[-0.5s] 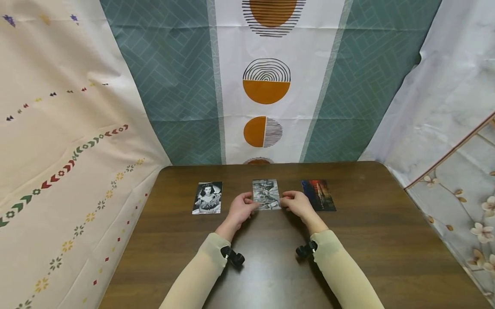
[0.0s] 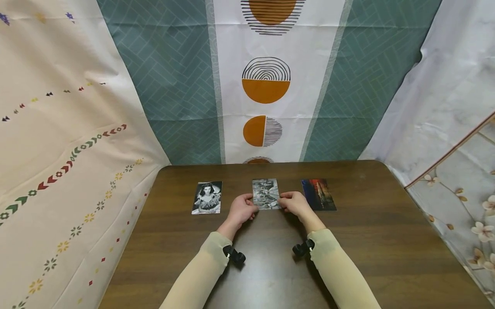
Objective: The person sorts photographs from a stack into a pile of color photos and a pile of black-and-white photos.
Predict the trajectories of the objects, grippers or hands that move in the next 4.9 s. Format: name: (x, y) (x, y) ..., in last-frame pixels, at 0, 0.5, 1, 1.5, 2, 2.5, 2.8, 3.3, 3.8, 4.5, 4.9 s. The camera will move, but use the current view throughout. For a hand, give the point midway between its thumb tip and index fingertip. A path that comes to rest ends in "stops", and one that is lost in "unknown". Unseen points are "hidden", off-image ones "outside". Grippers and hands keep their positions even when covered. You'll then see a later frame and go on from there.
black-and-white scene photograph: (266, 194) (266, 194) (267, 193) (268, 194) (268, 194) (267, 194) (268, 194) (268, 192) (268, 192) (242, 191) (228, 190)
left hand: (254, 202) (254, 203) (254, 203) (255, 202) (256, 200) (256, 195) (256, 196) (257, 197) (254, 197) (229, 196) (213, 195)
right hand: (277, 199) (275, 200) (275, 203) (276, 203) (276, 203) (277, 203) (276, 202) (276, 202) (277, 199) (252, 198) (237, 196)

